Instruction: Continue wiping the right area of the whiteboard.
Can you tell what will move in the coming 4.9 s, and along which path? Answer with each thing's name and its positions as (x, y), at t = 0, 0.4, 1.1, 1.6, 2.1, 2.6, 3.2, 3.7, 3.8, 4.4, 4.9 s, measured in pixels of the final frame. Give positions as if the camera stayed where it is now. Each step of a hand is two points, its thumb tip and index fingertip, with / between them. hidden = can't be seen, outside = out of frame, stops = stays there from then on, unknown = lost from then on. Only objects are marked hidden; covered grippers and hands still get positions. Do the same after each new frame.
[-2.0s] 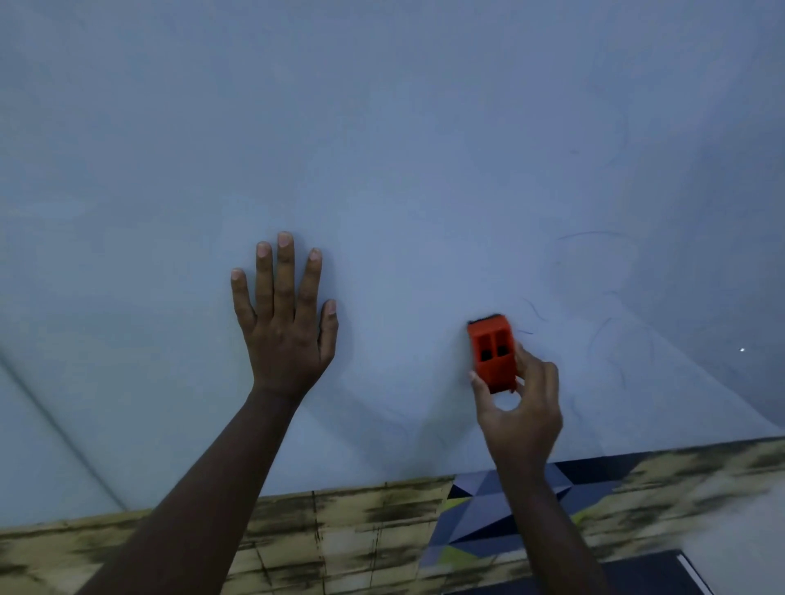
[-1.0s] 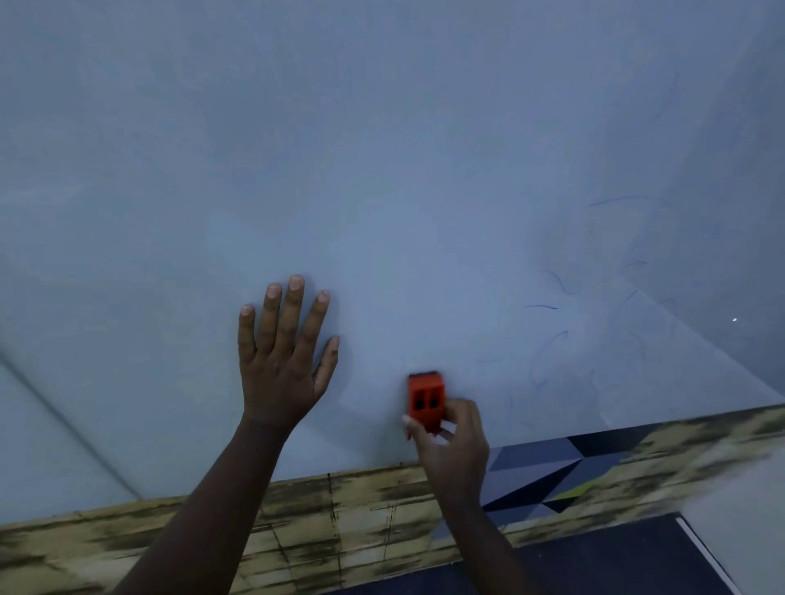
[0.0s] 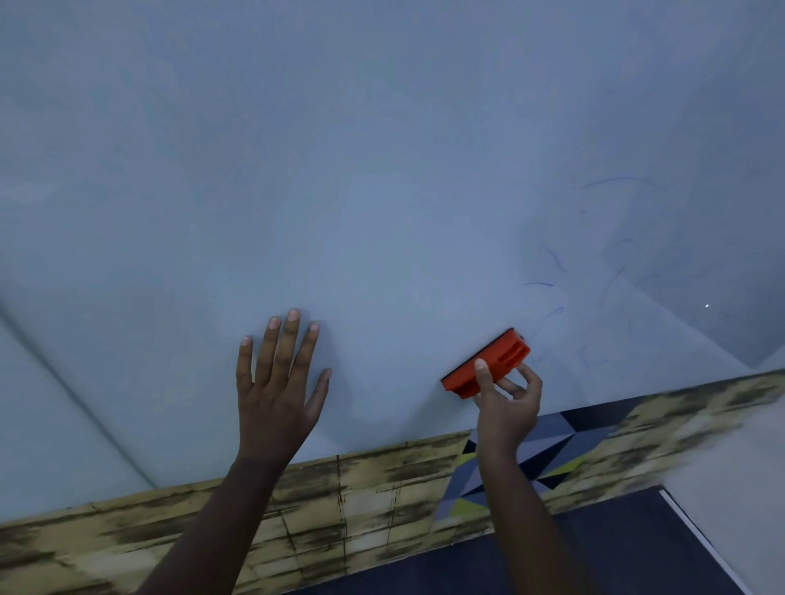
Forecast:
red whiteboard eraser: (486, 363) (438, 347) (415, 441) (428, 415) (427, 399) (425, 401) (472, 404) (510, 419) (538, 404) (497, 391) (628, 325)
left hand: (318, 364)/(299, 324) (338, 356)/(332, 317) (345, 392)/(331, 350) (332, 397)/(326, 357) (328, 400)/(325, 362) (326, 398)/(324, 354) (393, 367)/(379, 325) (455, 345)/(445, 305) (454, 343)/(446, 303) (451, 332)/(446, 290) (448, 336)/(442, 297)
right hand: (484, 360)/(515, 362) (436, 347)/(464, 350) (417, 440)/(412, 447) (429, 411)/(431, 421) (428, 401)/(437, 411) (430, 395)/(445, 402) (476, 397)/(474, 400) (521, 412)/(523, 415) (546, 399)/(558, 400) (486, 407)/(516, 368) (626, 324)/(667, 317)

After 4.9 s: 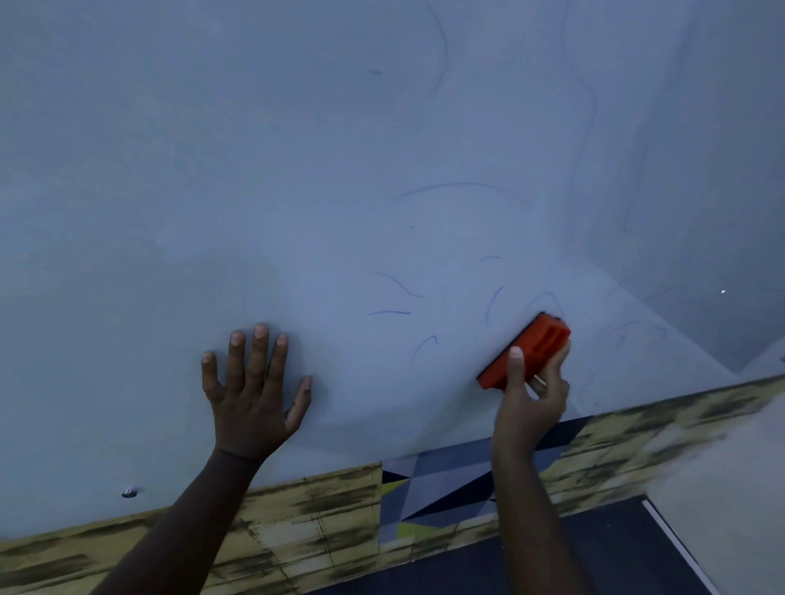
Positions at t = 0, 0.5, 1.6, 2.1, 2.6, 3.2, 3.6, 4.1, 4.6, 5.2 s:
red whiteboard eraser: (525, 352) (359, 353) (361, 294) (446, 220) (540, 220) (328, 166) (579, 97) (239, 94) outside outside
left hand: (300, 372)/(269, 332) (302, 373)/(271, 332) (244, 263)/(196, 199) (244, 263)/(200, 199) (243, 263)/(200, 199) (146, 85)/outside (111, 28)/outside (120, 37)/outside outside outside
right hand: (520, 352)/(569, 342) (346, 373)/(369, 322) (339, 316)/(389, 260) (422, 225)/(486, 173) (542, 194)/(601, 184) (319, 192)/(360, 83) (580, 62)/(670, 30) (212, 132)/outside outside outside

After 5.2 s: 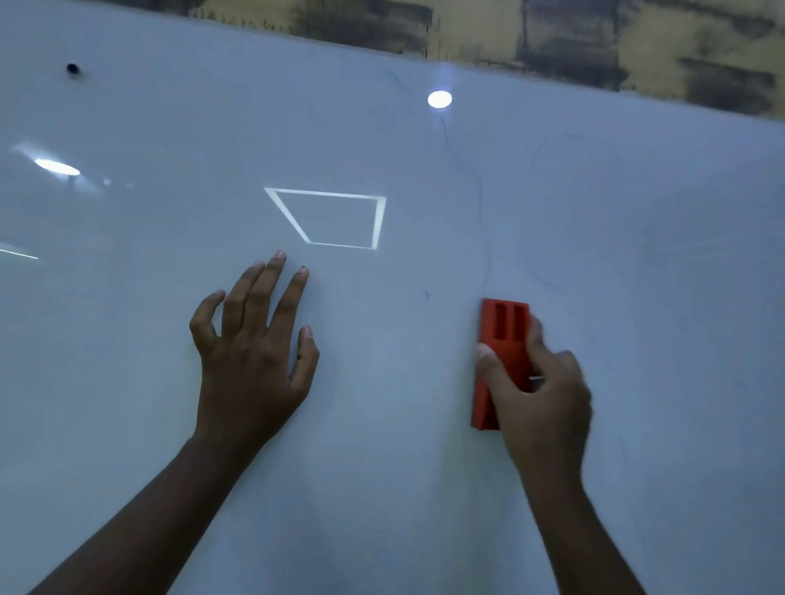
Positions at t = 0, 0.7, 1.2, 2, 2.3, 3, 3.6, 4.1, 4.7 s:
red whiteboard eraser: (503, 363) (515, 290) (478, 227) (553, 178) (538, 142) (455, 111) (370, 92) (536, 105) (498, 179)
left hand: (294, 327)/(285, 270) (296, 324)/(286, 267) (308, 260)/(292, 201) (322, 183)/(298, 125) (319, 187)/(298, 125) (314, 157)/(294, 98) (316, 160)/(295, 98) (323, 161)/(296, 111) (452, 203)/(426, 153)
right hand: (473, 348)/(521, 312) (498, 275)/(542, 235) (458, 231)/(499, 202) (552, 175)/(600, 151) (525, 136)/(576, 124) (452, 113)/(498, 76) (360, 98)/(406, 64) (529, 106)/(577, 78) (488, 197)/(528, 148)

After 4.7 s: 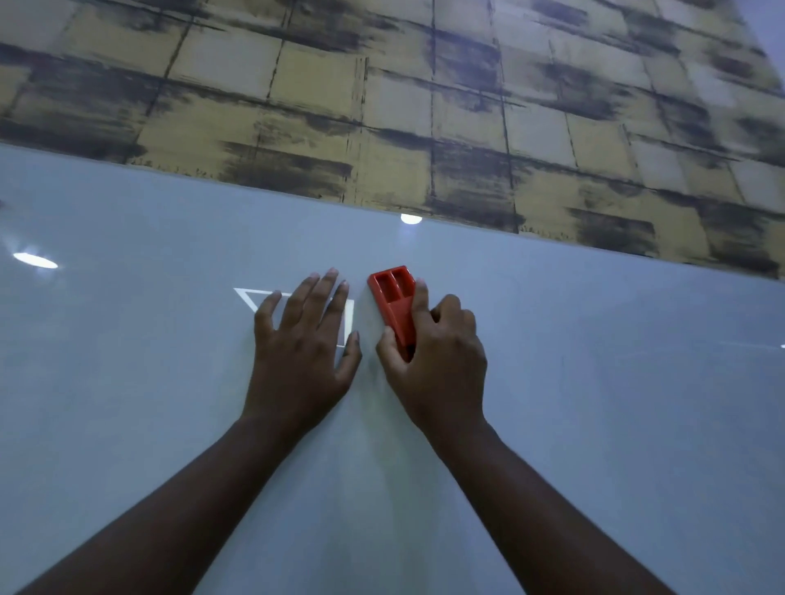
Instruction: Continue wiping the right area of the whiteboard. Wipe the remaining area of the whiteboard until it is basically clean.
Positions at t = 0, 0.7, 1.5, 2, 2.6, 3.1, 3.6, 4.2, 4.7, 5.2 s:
red whiteboard eraser: (399, 310) (526, 311) (418, 371) (551, 337) (430, 478) (556, 464) outside outside outside outside
left hand: (352, 332)/(333, 283) (346, 342)/(336, 292) (347, 368)/(333, 310) (346, 392)/(332, 333) (351, 444)/(333, 380) (343, 490)/(327, 426) (338, 572)/(315, 500) outside outside outside
right hand: (388, 327)/(427, 283) (512, 311)/(558, 287) (413, 395)/(447, 336) (542, 343)/(579, 307) (432, 510)/(442, 437) (536, 486)/(573, 431) outside/(477, 582) outside outside outside

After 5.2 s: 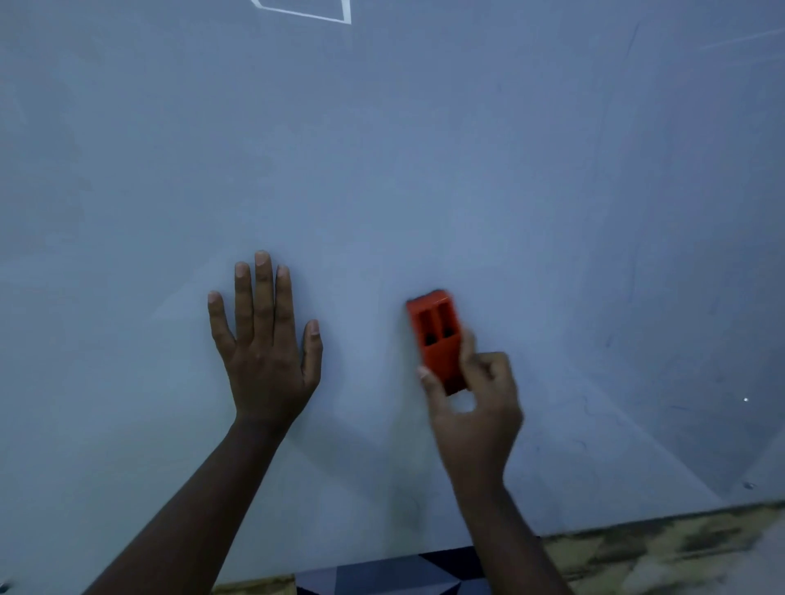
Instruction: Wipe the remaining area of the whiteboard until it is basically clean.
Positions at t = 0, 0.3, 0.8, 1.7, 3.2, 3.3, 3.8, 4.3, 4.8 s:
red whiteboard eraser: (440, 341) (378, 413) (506, 373) (496, 410) (451, 505) (446, 522) (466, 524) (424, 487) (513, 523)
left hand: (303, 316)/(266, 267) (310, 341)/(274, 295) (314, 381)/(283, 339) (327, 421)/(291, 382) (338, 464)/(300, 428) (338, 470)/(301, 431) (337, 478)/(301, 437) (374, 465)/(357, 421) (435, 448)/(409, 402)
right hand: (427, 369)/(469, 330) (377, 444)/(397, 389) (484, 389)/(532, 373) (474, 423)/(513, 415) (452, 499)/(449, 511) (449, 519)/(444, 529) (473, 514)/(469, 521) (416, 502)/(446, 459) (521, 511)/(523, 521)

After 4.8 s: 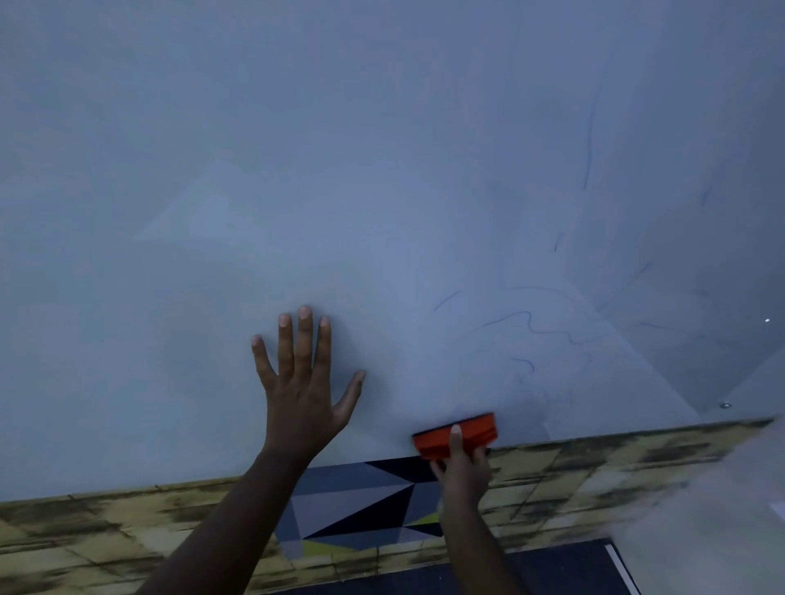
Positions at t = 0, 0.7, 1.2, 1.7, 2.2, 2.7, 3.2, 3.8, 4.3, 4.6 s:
red whiteboard eraser: (455, 437) (407, 400) (450, 449) (442, 350) (535, 289) (425, 345) (493, 265) (427, 264) (695, 30) (667, 4)
left hand: (355, 365)/(312, 316) (358, 369)/(320, 326) (357, 372)/(326, 331) (336, 357)/(331, 319) (337, 247)/(317, 189) (341, 250)/(319, 193) (342, 253)/(321, 196) (325, 155)/(288, 72) outside outside
right hand: (462, 426)/(469, 434) (412, 401)/(426, 391) (456, 444)/(448, 455) (420, 364)/(461, 336) (519, 294)/(570, 257) (413, 373)/(436, 308) (485, 285)/(517, 221) (414, 287)/(439, 211) (683, 21)/outside outside

